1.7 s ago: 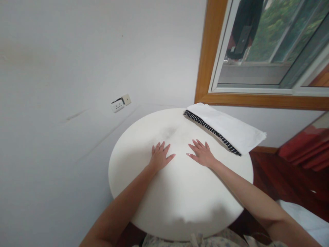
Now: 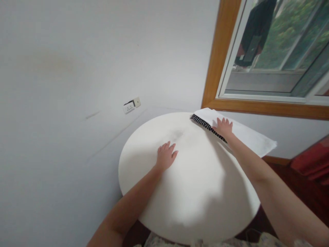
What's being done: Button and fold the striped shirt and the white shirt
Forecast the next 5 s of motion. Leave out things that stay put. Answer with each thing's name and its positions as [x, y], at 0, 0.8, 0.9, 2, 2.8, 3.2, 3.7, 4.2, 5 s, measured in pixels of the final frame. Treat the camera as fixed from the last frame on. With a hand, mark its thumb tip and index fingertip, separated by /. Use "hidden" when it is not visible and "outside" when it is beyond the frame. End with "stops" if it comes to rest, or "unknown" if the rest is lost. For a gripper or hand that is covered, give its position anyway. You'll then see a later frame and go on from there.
white button-up shirt: [234, 130] [212, 141] [198, 152] [175, 156] [179, 164] [178, 174] [179, 175] [176, 171] [174, 173]
left hand: [177, 152]/[176, 145] [158, 139]/[159, 133] [150, 138]/[149, 132] [174, 151]/[170, 149] [181, 217]/[189, 219] [181, 175]/[182, 169] [165, 159]/[163, 160] [162, 122]/[162, 118] [166, 142]/[165, 137]
right hand: [213, 126]/[218, 120] [201, 139]/[197, 136] [187, 163]/[184, 158] [191, 153]/[190, 144] unknown

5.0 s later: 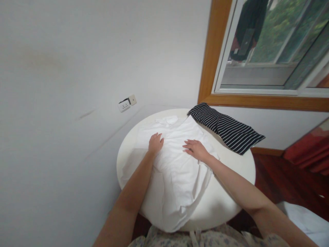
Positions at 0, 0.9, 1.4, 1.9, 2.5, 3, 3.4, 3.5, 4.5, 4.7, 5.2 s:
white button-up shirt: [171, 167] [171, 169] [172, 169] [171, 167] [172, 170] [176, 186] [184, 196] [184, 198] [182, 183] stops
left hand: [163, 138]/[162, 134] [162, 138]/[163, 137] [174, 147]/[175, 145] [130, 129]/[133, 128] [165, 139]/[165, 132] [171, 158]/[172, 150] [177, 199]/[181, 182] unknown
right hand: [185, 151]/[183, 147] [194, 138]/[193, 138] [212, 129]/[213, 127] [206, 134]/[207, 124] [186, 151]/[182, 145] unknown

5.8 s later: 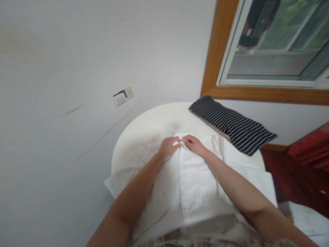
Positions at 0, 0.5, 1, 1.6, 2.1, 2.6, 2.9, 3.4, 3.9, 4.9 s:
white button-up shirt: [184, 185] [184, 184] [182, 181] [178, 176] stops
left hand: [181, 144]/[181, 144] [178, 144]/[178, 144] [176, 136]/[179, 134] [171, 129]/[175, 124] [171, 138]/[175, 133] [171, 138]/[174, 134] [173, 137]/[177, 136] [175, 138]/[178, 136] stops
right hand: [183, 141]/[184, 144] [189, 134]/[189, 139] [186, 126]/[186, 131] [182, 138]/[175, 132] [180, 137]/[176, 136] [178, 137]/[176, 136] [180, 135]/[177, 135] [181, 135]/[178, 134] [181, 134]/[178, 133] [179, 138]/[175, 136]

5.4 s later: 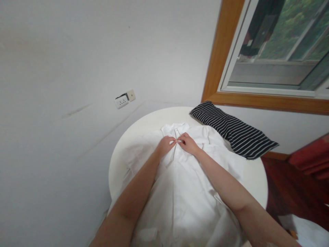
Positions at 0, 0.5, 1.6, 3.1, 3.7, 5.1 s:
white button-up shirt: [177, 181] [176, 182] [175, 182] [174, 177] [174, 162] [175, 164]
left hand: [176, 141]/[177, 143] [177, 142]/[178, 142] [173, 139]/[176, 137] [170, 144]/[172, 143] [173, 134]/[173, 133] [181, 148]/[181, 149]
right hand: [179, 142]/[176, 141] [179, 144]/[179, 143] [183, 132]/[183, 134] [183, 139]/[181, 131] [181, 146]/[177, 143] [183, 143]/[184, 141]

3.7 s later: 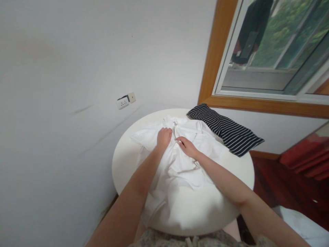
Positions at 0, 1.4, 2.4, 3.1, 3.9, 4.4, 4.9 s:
left hand: [171, 132]/[172, 132] [179, 145]/[179, 146] [177, 142]/[177, 144] [180, 145]/[180, 147] stops
right hand: [179, 143]/[176, 141] [181, 140]/[182, 139] [178, 146]/[176, 146] [182, 148]/[182, 148] stops

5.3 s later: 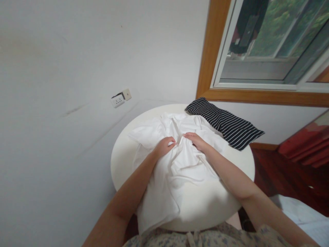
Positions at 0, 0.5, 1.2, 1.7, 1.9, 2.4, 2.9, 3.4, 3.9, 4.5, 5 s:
white button-up shirt: [172, 156] [172, 145] [174, 149] stops
left hand: [176, 143]/[175, 144] [152, 127]/[151, 128] [172, 136]/[176, 137] [175, 139]/[177, 139] [175, 140]/[177, 140] [175, 138]/[176, 138] [174, 138]/[176, 139] [177, 141]/[177, 143] [175, 142]/[176, 140] [177, 142]/[177, 141] [178, 142]/[178, 142]
right hand: [183, 136]/[186, 140] [197, 123]/[198, 128] [199, 125]/[199, 130] [198, 127]/[197, 132] [197, 127]/[196, 132] [197, 127]/[196, 132] [175, 144]/[174, 135] [177, 146]/[178, 142] [179, 143]/[178, 142] [178, 140]/[179, 144] [179, 139]/[181, 143]

